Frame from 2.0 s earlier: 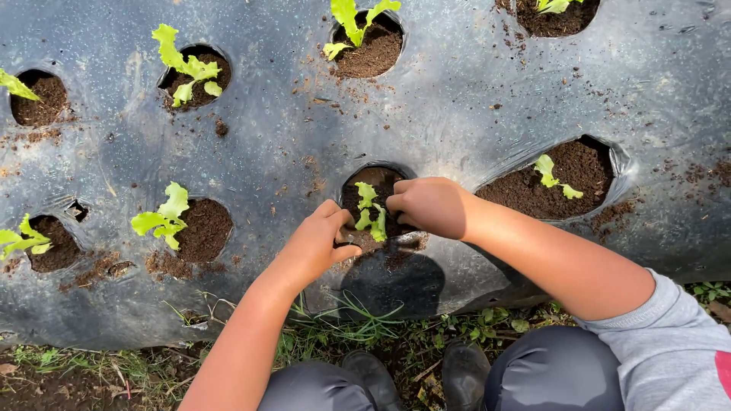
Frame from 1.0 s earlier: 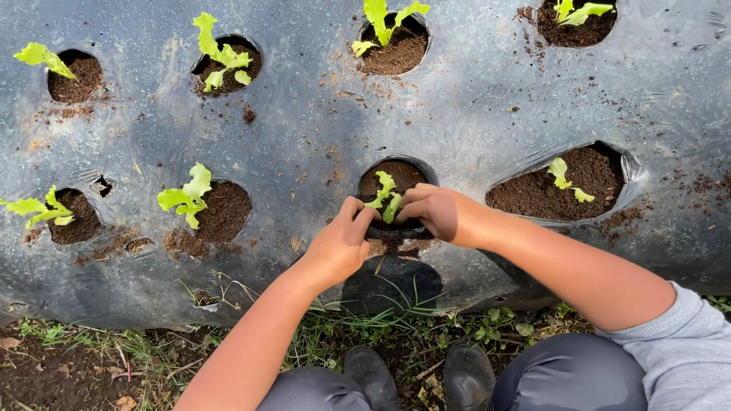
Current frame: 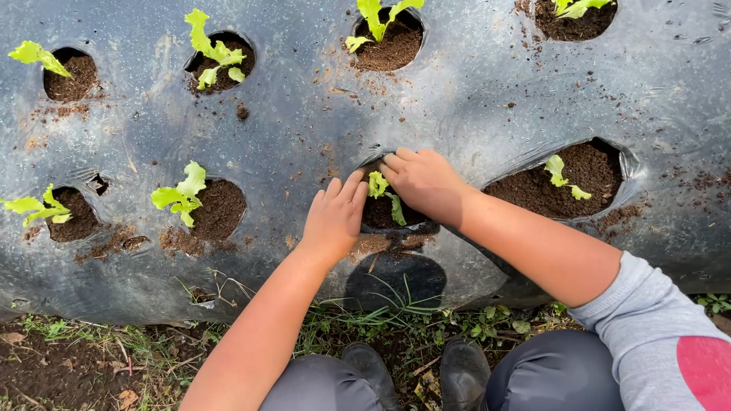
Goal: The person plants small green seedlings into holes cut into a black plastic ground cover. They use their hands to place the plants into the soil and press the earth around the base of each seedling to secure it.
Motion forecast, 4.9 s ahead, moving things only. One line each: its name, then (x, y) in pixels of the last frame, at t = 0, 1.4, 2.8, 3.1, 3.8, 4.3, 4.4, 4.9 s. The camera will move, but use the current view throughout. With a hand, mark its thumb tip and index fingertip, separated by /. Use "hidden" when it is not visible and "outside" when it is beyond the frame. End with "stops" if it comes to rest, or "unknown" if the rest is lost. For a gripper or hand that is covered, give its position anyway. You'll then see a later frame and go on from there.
small lettuce seedling with narrow leaves: (384, 194) (371, 189) (368, 189) (372, 182) (389, 190) (389, 193) stops
left hand: (355, 210)/(361, 192) (360, 220)/(362, 202) (358, 231)/(368, 198) (358, 227)/(367, 190) (359, 207)/(374, 177) (358, 210)/(368, 203) (360, 222)/(368, 211) (354, 232)/(377, 228)
right hand: (394, 175)/(393, 177) (404, 202)/(406, 197) (385, 190)/(374, 180) (395, 183)/(393, 178) (409, 177)/(405, 184) (414, 191)/(410, 195) (425, 202)/(420, 204) (409, 209)/(409, 209)

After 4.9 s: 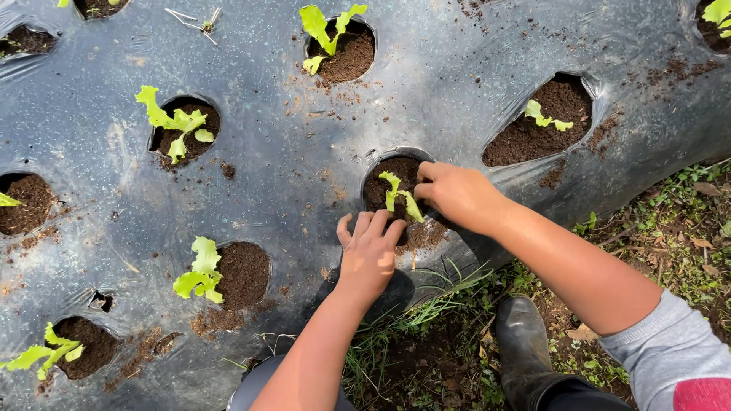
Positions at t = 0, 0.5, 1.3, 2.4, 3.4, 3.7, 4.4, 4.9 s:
small lettuce seedling with narrow leaves: (397, 195) (395, 193) (387, 194) (393, 190) (385, 183) (384, 183) (387, 190) (387, 190)
left hand: (381, 242)/(402, 229) (372, 237)/(383, 202) (369, 229)/(385, 206) (377, 252)/(398, 225) (370, 229)/(380, 208) (362, 226)/(373, 199) (375, 236)/(384, 205) (388, 249)/(401, 228)
right hand: (425, 200)/(424, 200) (412, 177)/(403, 182) (416, 180)/(405, 185) (449, 210)/(428, 206) (421, 178)/(396, 173) (413, 184)/(393, 177) (416, 211)/(408, 207) (437, 214)/(420, 217)

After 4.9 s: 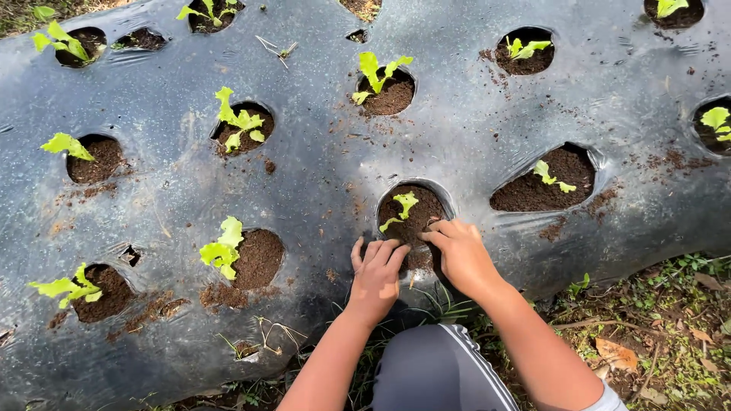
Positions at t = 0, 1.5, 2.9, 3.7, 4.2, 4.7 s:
lettuce seedling with jagged leaves: (239, 120) (239, 120) (239, 120) (236, 117) (246, 108) (252, 109)
left hand: (392, 266)/(408, 249) (376, 115)/(365, 105) (368, 121)/(369, 117) (243, 149)/(234, 137) (244, 140)/(242, 127) (241, 138)/(244, 128)
right hand: (442, 243)/(426, 244) (404, 100)/(402, 91) (401, 110)/(391, 105) (269, 123)/(269, 125) (269, 119)/(271, 121) (282, 115)/(284, 121)

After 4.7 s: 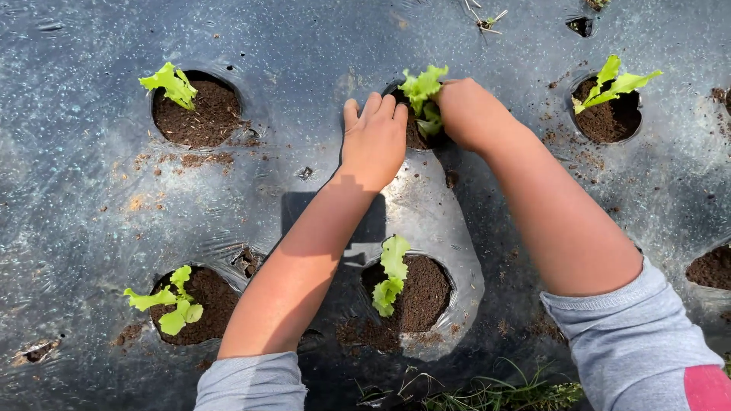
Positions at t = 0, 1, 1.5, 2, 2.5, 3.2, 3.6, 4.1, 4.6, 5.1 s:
lettuce seedling with broad pale leaves: (391, 275) (391, 275) (386, 265) (388, 260) (392, 256) (372, 272) stops
left hand: (392, 125)/(399, 113) (366, 234)/(375, 228) (364, 275)/(379, 258) (363, 283)/(366, 276) (401, 334)/(411, 324) (407, 333)/(432, 306) (428, 304)/(445, 290) (443, 332)/(457, 284) (462, 351)/(494, 295) (481, 364)/(508, 301)
right hand: (451, 107)/(447, 114) (449, 294)/(430, 281) (412, 276)/(399, 281) (425, 305)/(425, 293) (427, 308)/(424, 308) (474, 356)/(451, 314) (501, 343)/(485, 318) (506, 360)/(512, 327) (496, 361)/(502, 323) (476, 369)/(490, 329)

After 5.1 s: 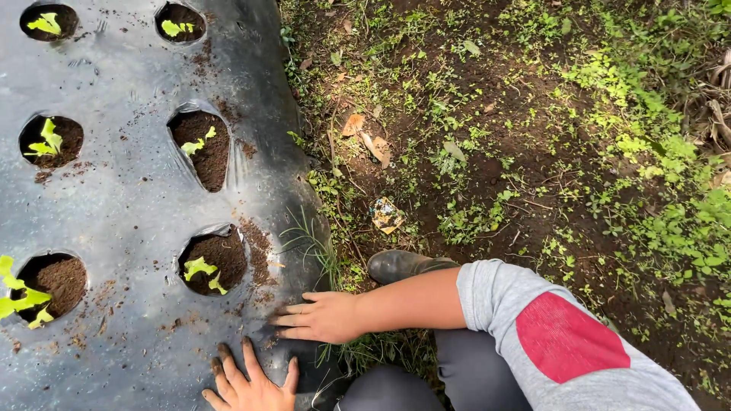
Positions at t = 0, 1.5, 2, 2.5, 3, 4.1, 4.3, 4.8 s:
left hand: (295, 357)/(243, 341) outside outside outside outside outside outside outside
right hand: (313, 338)/(279, 333) outside outside outside outside (259, 410)/(223, 410) outside outside/(252, 410)

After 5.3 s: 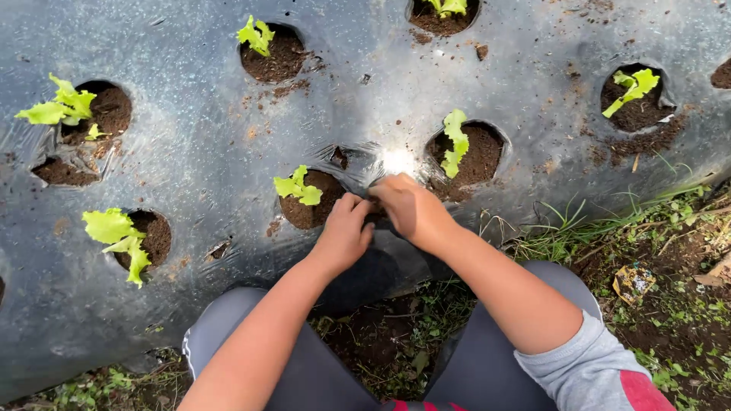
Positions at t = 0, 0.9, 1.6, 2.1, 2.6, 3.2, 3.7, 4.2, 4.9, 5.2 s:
left hand: (368, 222)/(371, 210) (289, 206)/(293, 193) (253, 146)/(267, 125) (255, 76)/(253, 64) (252, 75)/(255, 27) (273, 79)/(263, 67) (279, 78)/(270, 73) (258, 63)/(263, 59) (267, 77)/(266, 71) (267, 104)/(271, 82)
right hand: (381, 201)/(376, 195) (336, 194)/(316, 184) (317, 108)/(294, 92) (310, 63)/(284, 46) (277, 14)/(279, 27) (307, 50)/(296, 53) (302, 66)/(307, 64) (286, 55)/(289, 56) (299, 66)/(305, 61) (302, 81)/(283, 66)

